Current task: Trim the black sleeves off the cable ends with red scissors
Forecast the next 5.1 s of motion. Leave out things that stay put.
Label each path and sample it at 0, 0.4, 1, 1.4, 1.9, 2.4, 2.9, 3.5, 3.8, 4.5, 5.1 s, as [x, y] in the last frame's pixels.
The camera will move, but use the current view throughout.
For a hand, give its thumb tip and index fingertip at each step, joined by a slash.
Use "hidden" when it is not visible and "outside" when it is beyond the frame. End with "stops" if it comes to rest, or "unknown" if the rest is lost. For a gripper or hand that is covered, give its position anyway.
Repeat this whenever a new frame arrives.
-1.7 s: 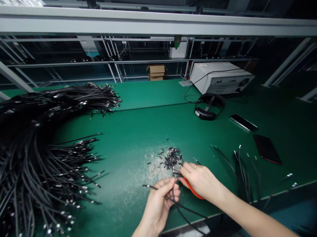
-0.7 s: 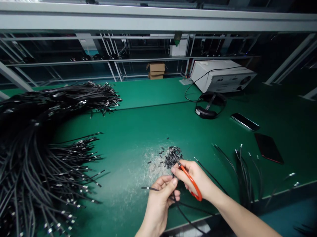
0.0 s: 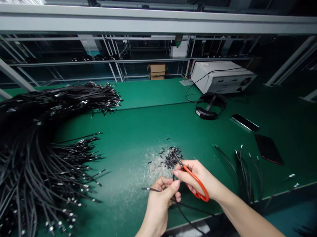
red-handled scissors: [192, 179] [194, 178] [197, 179] [198, 180] [197, 181] [191, 186] [191, 184] [198, 183] [243, 154] [187, 177] [186, 171]
single black cable: [181, 211] [182, 212] [183, 214] [183, 216] [183, 215] [183, 215] [183, 215] [190, 215] [233, 178] hidden hidden
single black cable: [186, 206] [186, 206] [187, 208] [187, 208] [187, 207] [187, 206] [187, 206] [179, 199] [183, 190] [179, 207] [180, 210]
left hand: [179, 182]/[173, 184] [179, 182]/[173, 185] [179, 183]/[176, 186] [180, 184]/[176, 187] [179, 182]/[178, 184] [177, 182]/[179, 182] [178, 181]/[179, 182] [186, 188]/[186, 187] [174, 181]/[171, 178] [180, 186]/[179, 192] [180, 189]/[179, 195]
right hand: [175, 173]/[175, 175] [177, 175]/[178, 177] [181, 173]/[180, 178] [180, 178]/[183, 181] [182, 173]/[183, 179] [184, 175]/[185, 177] [187, 174]/[188, 178] [183, 171]/[186, 177] [236, 143]/[241, 147] [171, 163]/[176, 170] [175, 159]/[179, 166]

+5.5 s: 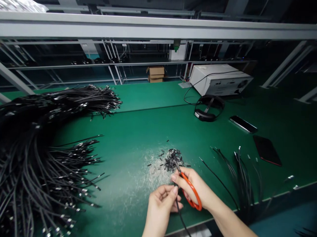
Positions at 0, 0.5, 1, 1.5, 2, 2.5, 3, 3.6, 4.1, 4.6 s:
red-handled scissors: [189, 186] [195, 191] [193, 193] [192, 189] [192, 179] [191, 188] [192, 190] [190, 192] [189, 190] [189, 185]
single black cable: [179, 211] [179, 212] [181, 214] [179, 214] [175, 209] [173, 212] [172, 212] [175, 211] stops
left hand: [178, 187]/[179, 191] [177, 188]/[180, 192] [180, 187]/[182, 191] [176, 185]/[179, 188] [173, 183]/[177, 185] [174, 184]/[175, 186] [175, 186]/[173, 185] [173, 182]/[174, 186] stops
right hand: [174, 176]/[177, 183] [183, 184]/[183, 182] [184, 188]/[189, 186] [183, 185]/[188, 183] [176, 174]/[176, 175] [176, 177]/[178, 181] [177, 178]/[179, 182] [182, 182]/[184, 181] [184, 180]/[185, 184] [174, 174]/[175, 179]

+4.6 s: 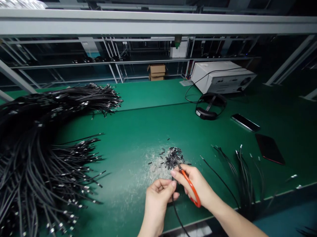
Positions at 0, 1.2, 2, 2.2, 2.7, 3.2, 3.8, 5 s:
red-handled scissors: [189, 184] [192, 185] [193, 186] [193, 184] [195, 186] [192, 187] [193, 190] [193, 183]
right hand: [174, 173]/[175, 177] [178, 170]/[174, 172] [175, 176]/[176, 178] [178, 172]/[177, 175] [176, 180]/[178, 182] [179, 177]/[183, 182] [185, 179]/[187, 180] [177, 171]/[176, 174]

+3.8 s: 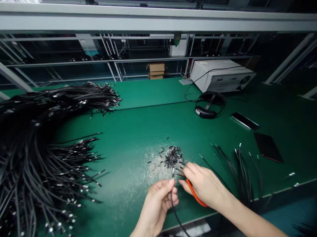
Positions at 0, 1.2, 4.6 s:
right hand: [184, 178]/[186, 179] [176, 169]/[175, 173] unknown

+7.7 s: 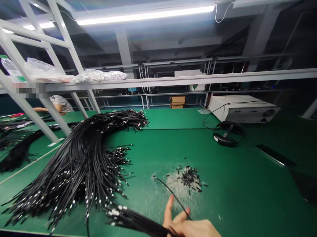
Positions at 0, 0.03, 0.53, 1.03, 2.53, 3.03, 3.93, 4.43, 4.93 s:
red-handled scissors: hidden hidden hidden [203, 205] [190, 171] [192, 184] [175, 191] [199, 182] [201, 189]
small bundle of black cables: [141, 223] [141, 224] [156, 203] [153, 186] [164, 198] [169, 188] [144, 186] [171, 181] [171, 184]
left hand: [171, 225]/[170, 197] [169, 224]/[168, 198] [149, 185]/[152, 181] [161, 171]/[165, 173] [175, 192]/[179, 202] [182, 185]/[184, 192] [158, 188]/[160, 188] [183, 178]/[183, 181] [186, 186]/[188, 194]

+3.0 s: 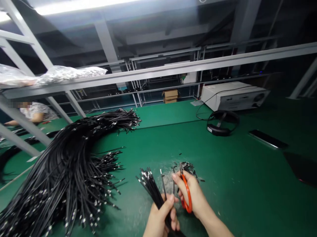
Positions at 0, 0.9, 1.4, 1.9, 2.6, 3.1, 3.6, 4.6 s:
red-handled scissors: [186, 190] [167, 201] [193, 187] [196, 194] [197, 195] [192, 203] [193, 199] [192, 196]
small bundle of black cables: [159, 199] [129, 201] [162, 189] [163, 192] [160, 196] [162, 197] [164, 193] [161, 194]
left hand: [174, 193]/[177, 201] [146, 202]/[150, 199] [176, 184]/[176, 186] [178, 193]/[182, 201] [176, 192]/[176, 191] [178, 192]/[178, 191] [178, 189]/[178, 187] [178, 191]/[178, 195]
right hand: [174, 176]/[174, 181] [163, 186]/[162, 190] [183, 177]/[184, 181] [183, 177]/[181, 179] [184, 189]/[186, 188] [183, 196]/[188, 196] [185, 192]/[189, 192] [177, 185]/[181, 191]

